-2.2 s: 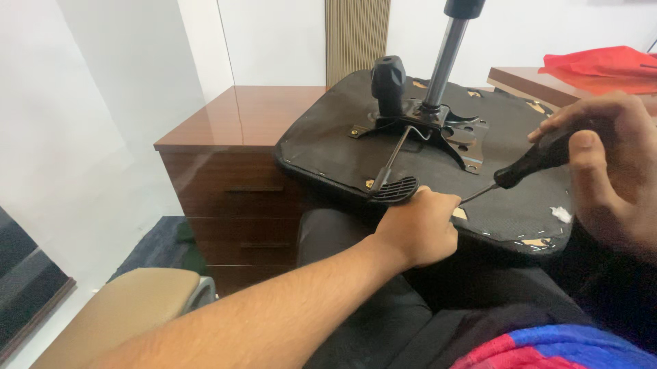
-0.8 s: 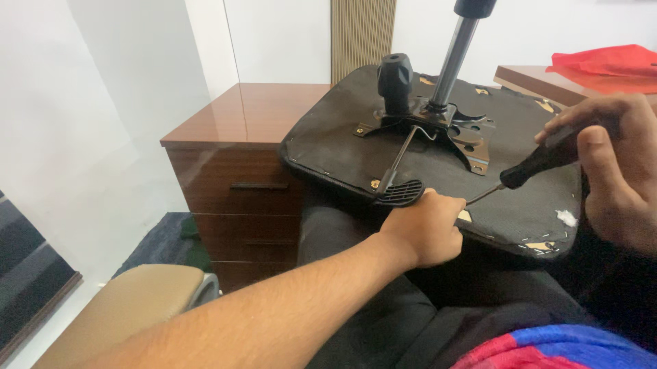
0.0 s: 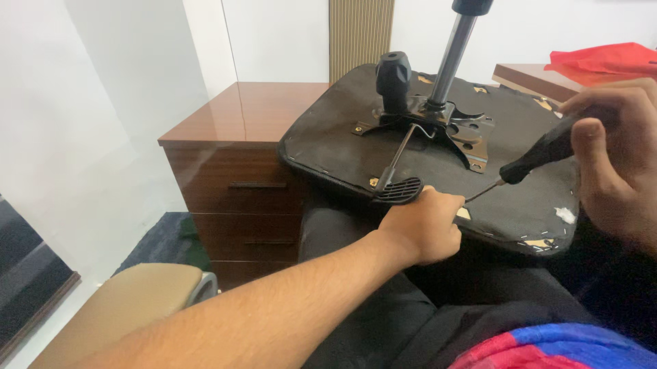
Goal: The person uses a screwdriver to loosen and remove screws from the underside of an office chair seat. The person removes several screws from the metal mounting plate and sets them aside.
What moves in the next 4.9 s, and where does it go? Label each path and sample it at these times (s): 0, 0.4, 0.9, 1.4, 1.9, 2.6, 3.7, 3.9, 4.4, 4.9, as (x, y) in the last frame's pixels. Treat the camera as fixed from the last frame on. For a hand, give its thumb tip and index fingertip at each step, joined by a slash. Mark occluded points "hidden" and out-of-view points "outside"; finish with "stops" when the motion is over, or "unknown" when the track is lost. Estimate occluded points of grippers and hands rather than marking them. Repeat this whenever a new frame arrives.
right hand: (579, 118)/(580, 112) (581, 115)/(580, 105) (581, 118)/(579, 107) (574, 120)/(586, 99) (595, 119)/(584, 105) (587, 118)/(577, 102) (583, 123)/(582, 105) (574, 121)/(585, 104) (579, 123)/(583, 112) (596, 120)/(586, 109)

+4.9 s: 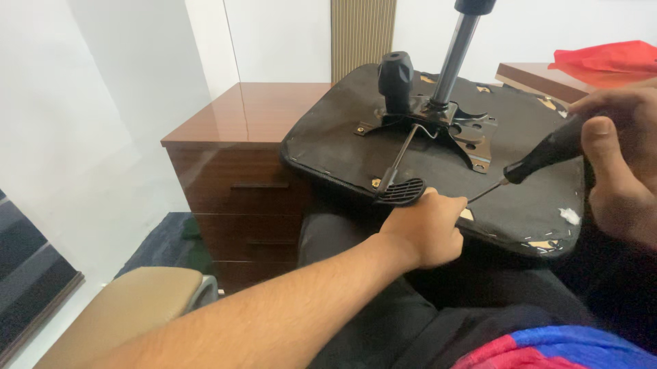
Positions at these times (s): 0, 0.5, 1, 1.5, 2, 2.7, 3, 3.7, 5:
right hand: (599, 121)/(589, 110) (618, 117)/(592, 112) (634, 134)/(590, 123) (621, 120)/(593, 129) (599, 129)/(596, 124) (609, 121)/(593, 120) (615, 117)/(588, 102) (603, 123)/(584, 119) (613, 123)/(588, 128)

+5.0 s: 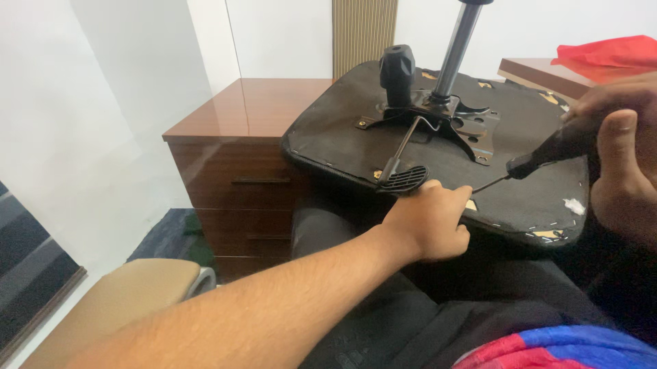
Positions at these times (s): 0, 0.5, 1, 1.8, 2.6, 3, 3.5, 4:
right hand: (619, 112)/(593, 118) (598, 114)/(594, 96) (602, 117)/(593, 98) (622, 121)/(595, 122) (602, 118)/(603, 95) (631, 112)/(590, 102) (625, 135)/(592, 118) (612, 133)/(595, 107)

